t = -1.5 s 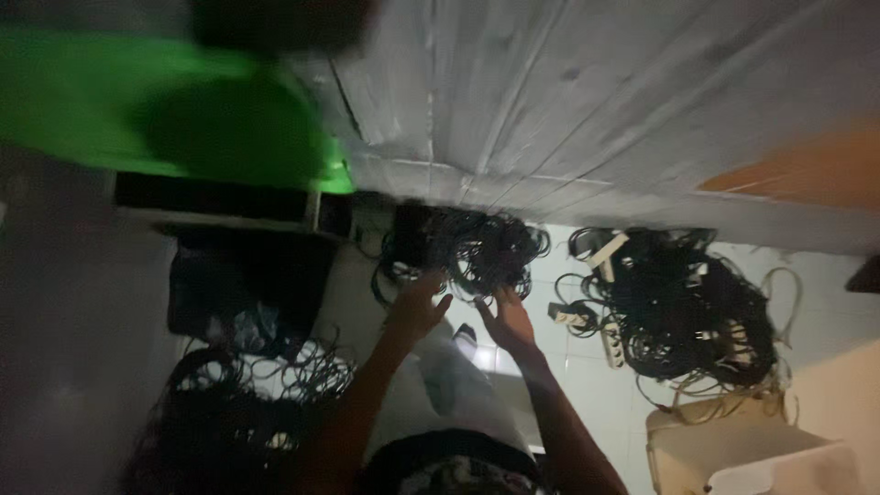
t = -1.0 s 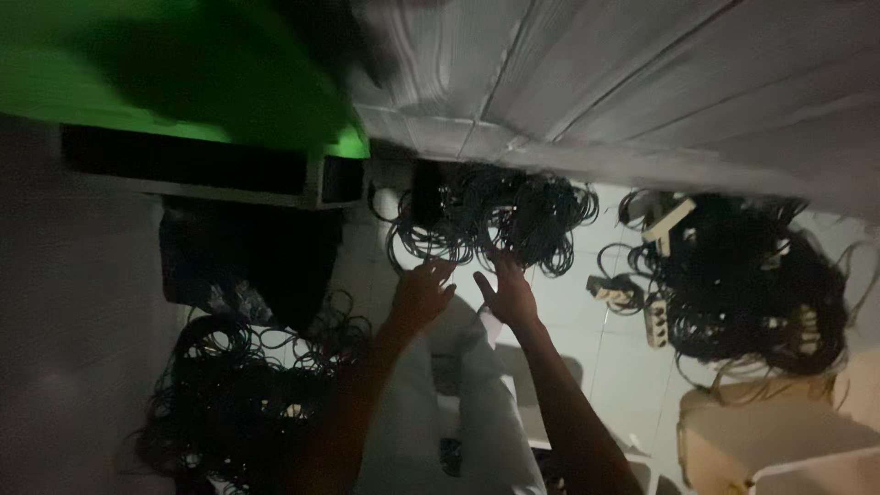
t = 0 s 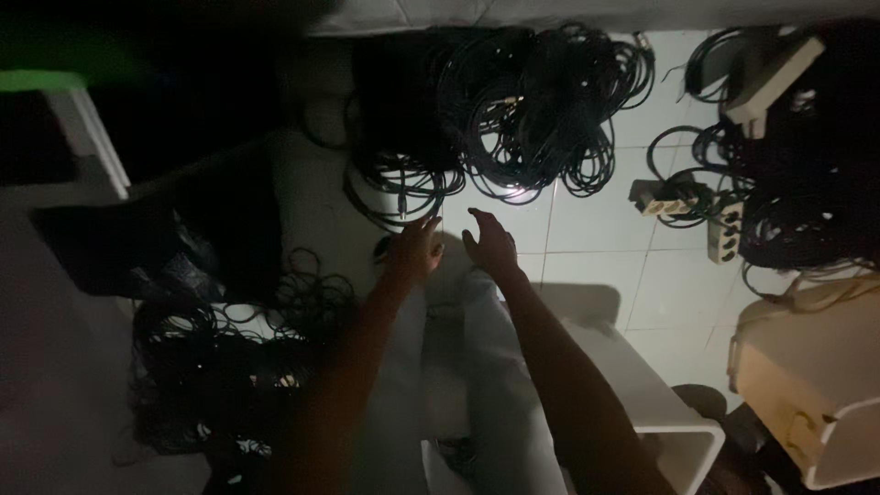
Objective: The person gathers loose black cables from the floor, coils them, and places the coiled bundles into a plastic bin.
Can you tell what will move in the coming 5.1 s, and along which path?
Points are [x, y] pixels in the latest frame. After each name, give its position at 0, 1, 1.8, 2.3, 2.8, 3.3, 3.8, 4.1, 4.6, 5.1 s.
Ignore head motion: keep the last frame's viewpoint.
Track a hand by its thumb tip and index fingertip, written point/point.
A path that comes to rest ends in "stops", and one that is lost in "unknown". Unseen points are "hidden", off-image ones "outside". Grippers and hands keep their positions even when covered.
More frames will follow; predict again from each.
coiled black cable: [400, 187] [398, 188] [403, 232] [407, 489] outside outside hidden hidden hidden outside
left hand: [441, 248]/[436, 217] [422, 231]/[417, 210] [417, 291]/[419, 273] [425, 472]/[383, 456] [396, 479]/[382, 434] outside unknown
right hand: [466, 235]/[473, 210] [422, 214]/[425, 198] [414, 278]/[409, 272] outside/[435, 492] outside unknown

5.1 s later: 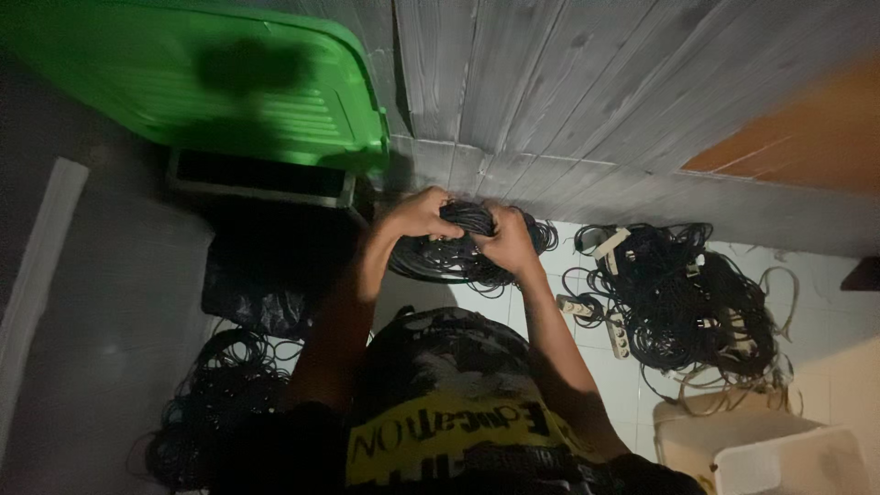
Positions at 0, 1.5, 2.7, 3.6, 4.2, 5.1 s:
coiled black cable: [461, 227] [468, 224] [552, 282] outside outside outside
left hand: [456, 235]/[452, 230] [470, 238]/[468, 202] [532, 271]/[532, 255] [609, 492]/outside [539, 484]/[541, 493] outside
right hand: [474, 232]/[480, 222] [483, 232]/[485, 216] [574, 300]/[583, 297] outside outside outside

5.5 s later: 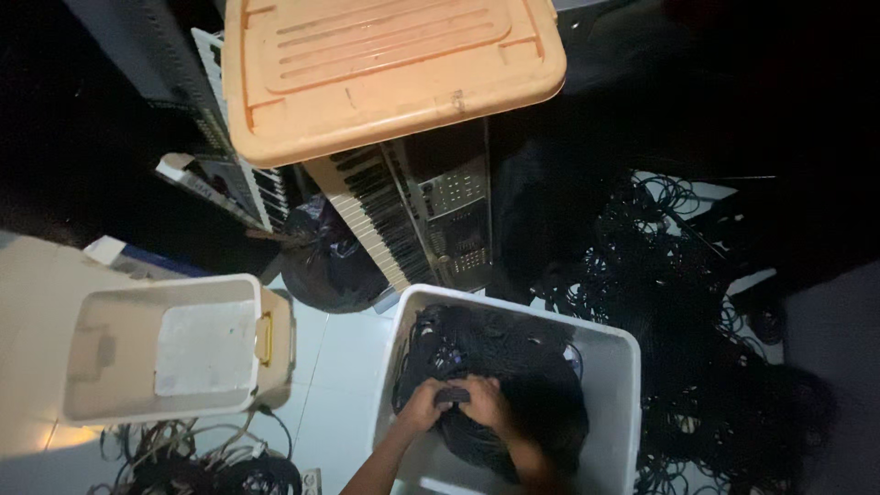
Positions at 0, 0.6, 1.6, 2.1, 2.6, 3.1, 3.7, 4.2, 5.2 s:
left hand: [449, 406]/[451, 388] [437, 412]/[437, 383] [452, 490]/[448, 464] outside outside outside outside outside outside
right hand: [463, 406]/[451, 383] [446, 419]/[447, 379] outside/[457, 451] outside outside outside outside outside outside

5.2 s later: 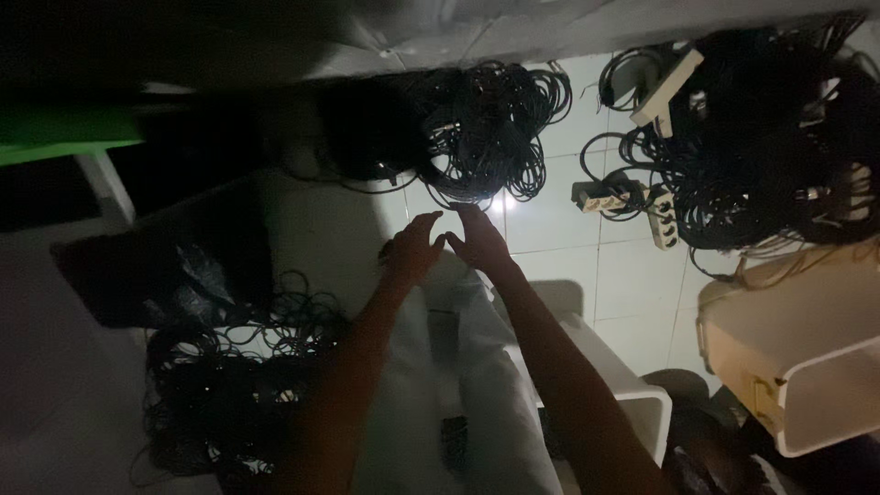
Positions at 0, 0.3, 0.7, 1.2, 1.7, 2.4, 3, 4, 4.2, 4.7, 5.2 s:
long-looped black cable bundle: hidden [505, 143] [505, 143] [497, 151] [489, 168] [495, 187] [506, 231] outside outside hidden outside
left hand: [444, 237]/[439, 211] [458, 220]/[450, 199] [470, 220]/[462, 199] [462, 228]/[451, 211] [459, 238]/[446, 224] [473, 226]/[437, 203] [500, 271]/[501, 281] [517, 480]/[492, 416] [497, 472]/[485, 443] [441, 328]/[408, 301] [452, 326]/[341, 272]
right hand: [448, 236]/[455, 205] [465, 217]/[477, 185] [467, 207]/[479, 183] [466, 203]/[482, 188] [447, 224]/[456, 218] [456, 260]/[457, 264] [462, 303]/[460, 294] [589, 384]/[547, 402] [569, 357]/[564, 388] outside outside

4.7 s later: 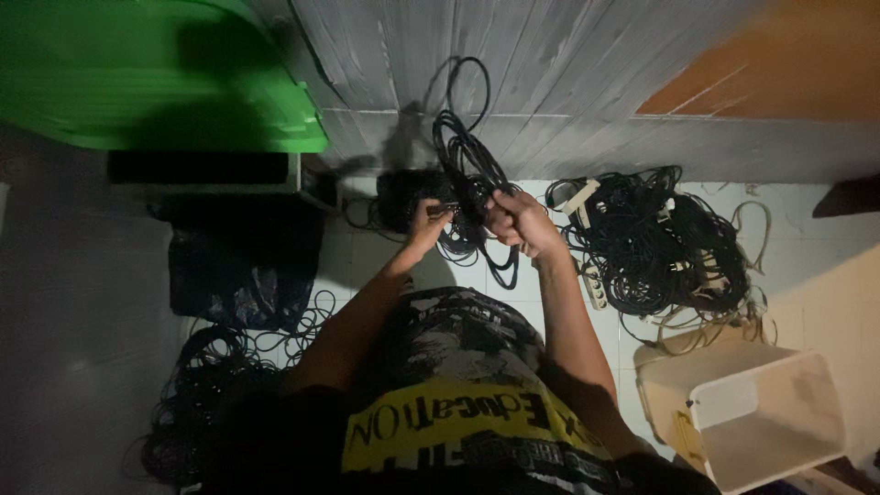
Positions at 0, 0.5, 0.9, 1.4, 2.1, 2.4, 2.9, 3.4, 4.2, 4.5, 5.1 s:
long-looped black cable bundle: [476, 190] [470, 201] [461, 201] [457, 204] [470, 202] [479, 203] [480, 201] [469, 202] [516, 191] [497, 192] [479, 189]
left hand: [455, 208]/[442, 198] [458, 215]/[418, 182] [450, 218]/[435, 200] [435, 222]/[440, 223] [441, 228]/[449, 229] [444, 207]/[457, 205] [426, 195]/[464, 191] [439, 192]/[467, 205] [424, 205]/[423, 215] [428, 176]/[435, 198] [467, 215]/[473, 221]
right hand: [497, 193]/[494, 209] [500, 209]/[498, 229] [488, 214]/[493, 231] [470, 219]/[481, 219] [471, 226]/[473, 212] [468, 224]/[473, 216] [457, 223]/[459, 216] [450, 244]/[445, 224] [495, 233]/[494, 216] [459, 239]/[470, 217] [451, 233]/[455, 206]

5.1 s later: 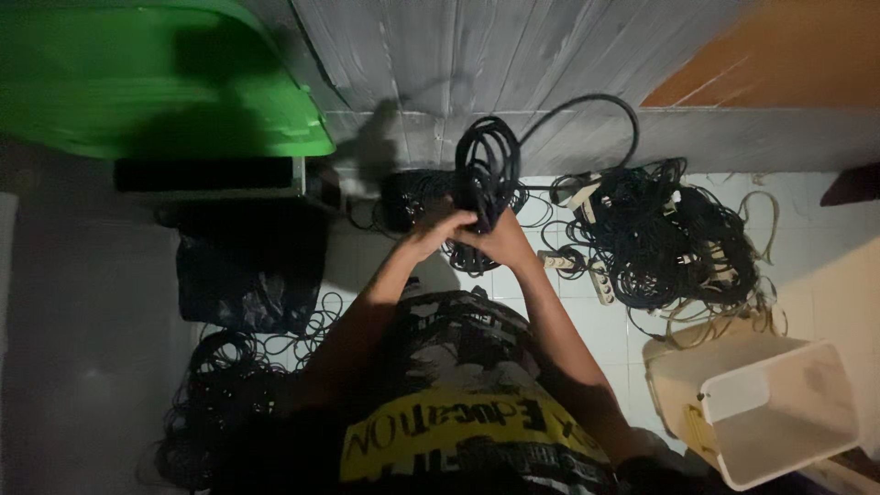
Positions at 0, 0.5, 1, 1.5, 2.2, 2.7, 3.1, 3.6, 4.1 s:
long-looped black cable bundle: [484, 190] [499, 198] [466, 207] [524, 229] [667, 306] [683, 356] [696, 356] [646, 353] [628, 430]
left hand: [472, 216]/[478, 222] [494, 250]/[477, 182] [459, 247]/[452, 222] [484, 279]/[490, 248] [598, 317]/[597, 309] [633, 312]/[648, 322] [693, 313]/[702, 326] [649, 322]/[647, 327] [638, 406]/[644, 408]
right hand: [457, 235]/[461, 208] [470, 230]/[474, 211] [442, 238]/[444, 220] [493, 233]/[490, 234] [661, 285]/[657, 281] [715, 360]/[712, 356] [710, 351]/[705, 349] [659, 364]/[658, 352] [626, 447]/[632, 441]

